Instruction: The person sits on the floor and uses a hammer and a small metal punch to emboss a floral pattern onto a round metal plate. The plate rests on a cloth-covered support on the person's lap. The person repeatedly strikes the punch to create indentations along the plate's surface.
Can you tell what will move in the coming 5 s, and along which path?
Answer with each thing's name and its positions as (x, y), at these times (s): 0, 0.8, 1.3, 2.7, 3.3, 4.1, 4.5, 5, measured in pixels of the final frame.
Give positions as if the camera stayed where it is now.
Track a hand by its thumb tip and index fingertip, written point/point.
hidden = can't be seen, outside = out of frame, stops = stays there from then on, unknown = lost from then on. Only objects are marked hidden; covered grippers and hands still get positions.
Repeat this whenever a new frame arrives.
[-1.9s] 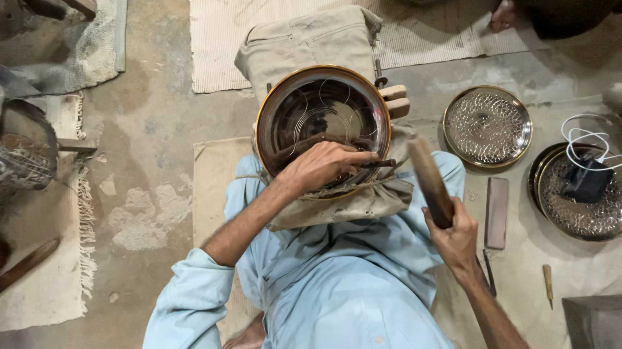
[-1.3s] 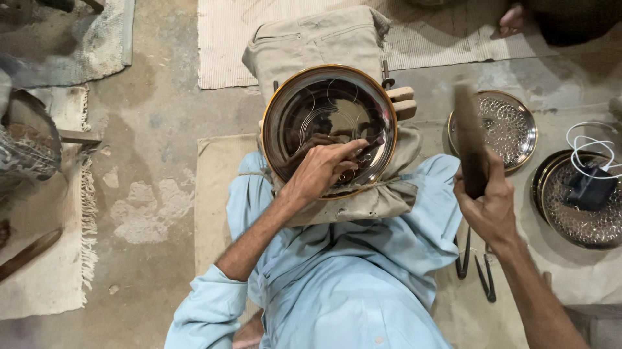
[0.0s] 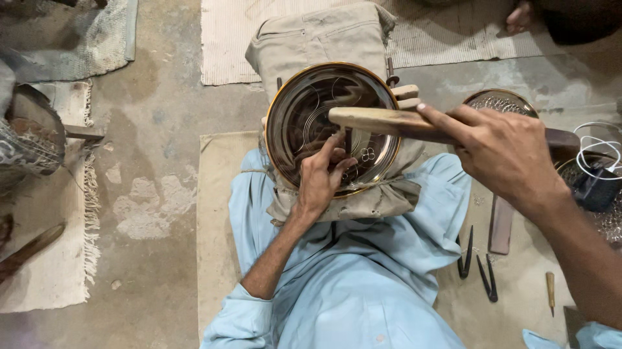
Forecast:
wooden mallet stick: (447, 130) (446, 154) (462, 201) (394, 59) (438, 154) (430, 156) (404, 118) (414, 121)
small metal punch: (348, 143) (369, 150) (385, 166) (323, 145) (358, 157) (350, 149) (325, 148) (325, 149)
left hand: (352, 160)/(344, 132) (360, 170)/(370, 142) (365, 182)/(386, 158) (330, 168)/(317, 134) (350, 174)/(365, 148) (343, 166)/(348, 137) (333, 165)/(320, 140) (337, 164)/(322, 141)
right hand: (450, 141)/(425, 114) (462, 179)/(462, 141) (454, 213)/(478, 183) (394, 100)/(402, 60) (435, 189)/(454, 146) (448, 180)/(438, 143) (432, 144)/(411, 97) (436, 140)/(405, 106)

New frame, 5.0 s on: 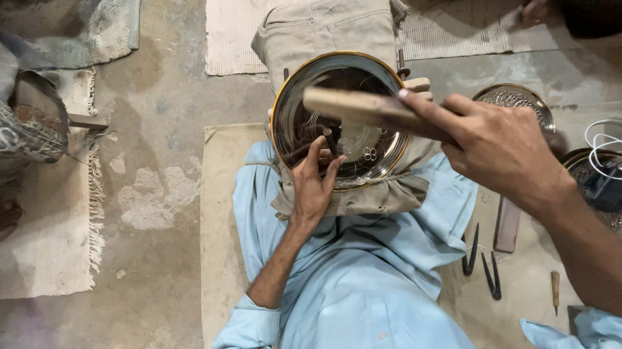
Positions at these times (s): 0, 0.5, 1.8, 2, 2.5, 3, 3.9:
wooden mallet stick: (423, 118) (444, 149) (453, 199) (446, 203) (460, 193) (460, 155) (420, 120)
small metal punch: (330, 144) (348, 139) (379, 161) (382, 165) (382, 160) (361, 149) (329, 143)
left hand: (342, 160)/(328, 136) (350, 164)/(354, 134) (357, 168)/(385, 152) (358, 167)/(386, 155) (359, 166)/(384, 151) (351, 160)/(365, 135) (333, 157)/(323, 129)
right hand: (444, 138)/(414, 102) (457, 168)/(438, 132) (417, 216)/(436, 211) (419, 217)/(433, 215) (424, 213)/(438, 207) (435, 189)/(451, 166) (434, 125)/(400, 105)

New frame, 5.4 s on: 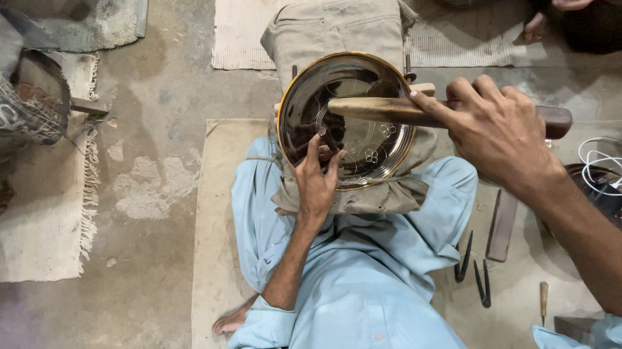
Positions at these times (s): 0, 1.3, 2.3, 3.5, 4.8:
wooden mallet stick: (442, 113) (415, 112) (448, 126) (489, 171) (467, 154)
small metal punch: (324, 142) (335, 141) (365, 142) (383, 151) (366, 150)
left hand: (342, 153)/(324, 130) (345, 154)/(331, 129) (355, 158)/(361, 131) (365, 169)/(387, 143) (357, 166)/(375, 138)
right hand: (453, 121)/(417, 97) (441, 125)/(411, 90) (462, 165)/(466, 116) (465, 197)/(502, 164) (456, 186)/(481, 146)

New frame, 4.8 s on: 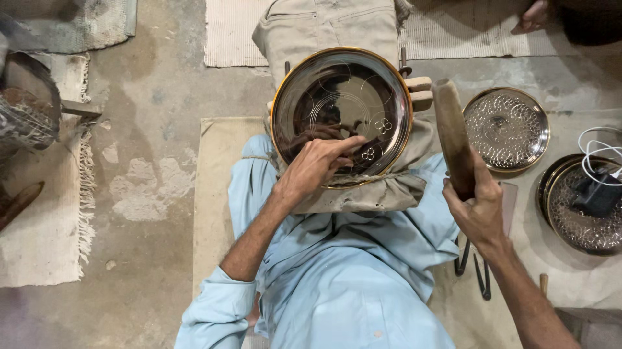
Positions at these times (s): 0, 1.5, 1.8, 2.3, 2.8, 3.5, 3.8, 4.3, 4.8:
wooden mallet stick: (457, 147) (393, 104) (437, 118) (426, 109) (421, 107) (441, 122) (427, 117) (457, 183) (448, 191)
small metal punch: (356, 146) (315, 146) (316, 148) (323, 141) (322, 141) (338, 136) (350, 138) (372, 160) (373, 153)
left hand: (347, 162)/(364, 134) (330, 159)/(313, 138) (333, 160)/(316, 136) (332, 157)/(319, 131) (335, 157)/(320, 131) (341, 157)/(334, 129) (348, 160)/(347, 130) (348, 176)/(377, 151) (355, 174)/(376, 145)
right hand: (447, 180)/(470, 139) (423, 124)/(388, 84) (441, 119)/(393, 104) (439, 114)/(407, 88) (435, 111)/(402, 86) (450, 130)/(420, 101) (448, 156)/(445, 109) (441, 206)/(469, 165) (442, 220)/(464, 179)

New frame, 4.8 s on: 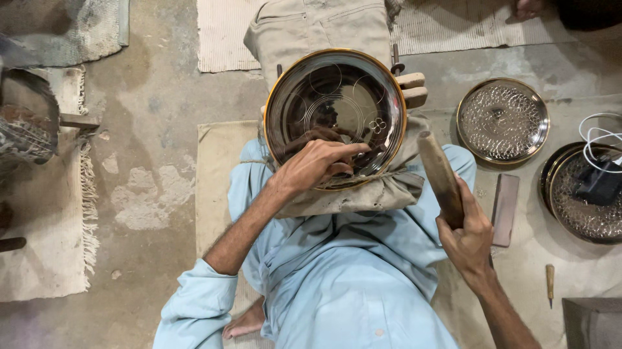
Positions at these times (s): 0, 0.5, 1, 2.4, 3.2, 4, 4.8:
wooden mallet stick: (444, 186) (425, 201) (454, 148) (461, 181) (432, 201) (449, 168) (430, 108)
small metal punch: (365, 152) (372, 169) (338, 132) (388, 160) (391, 173) (382, 149) (344, 136)
left hand: (349, 174)/(368, 144) (350, 177)/(374, 159) (331, 152)/(336, 119) (364, 167)/(392, 150) (367, 162)/(394, 161) (355, 162)/(380, 141) (344, 154)/(339, 126)
right hand: (440, 215)/(459, 174) (434, 226)/(441, 194) (430, 174)/(447, 154) (428, 213)/(441, 206) (421, 213)/(430, 215) (439, 190)/(455, 176) (444, 145)/(450, 96)

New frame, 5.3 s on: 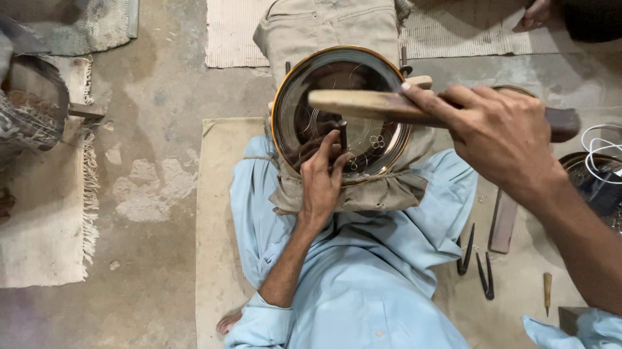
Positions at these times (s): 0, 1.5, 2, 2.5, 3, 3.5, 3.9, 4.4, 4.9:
wooden mallet stick: (437, 111) (459, 159) (463, 173) (466, 222) (467, 206) (439, 193) (462, 208) (486, 175) (482, 168)
small metal punch: (343, 138) (386, 145) (390, 147) (392, 174) (404, 153) (400, 167) (405, 169) (400, 149) (396, 144)
left hand: (345, 155)/(337, 130) (366, 162)/(387, 135) (371, 166)/(393, 139) (367, 171)/(395, 165) (376, 165)/(403, 145) (376, 162)/(402, 158) (373, 158)/(408, 158) (378, 161)/(403, 138) (371, 156)/(394, 134)
right hand: (449, 118)/(413, 91) (464, 189)/(474, 164) (456, 197)/(469, 177) (443, 218)/(461, 205) (425, 216)/(436, 218) (431, 214)/(450, 214) (434, 215)/(447, 215) (456, 202)/(486, 176) (465, 197)/(490, 158)

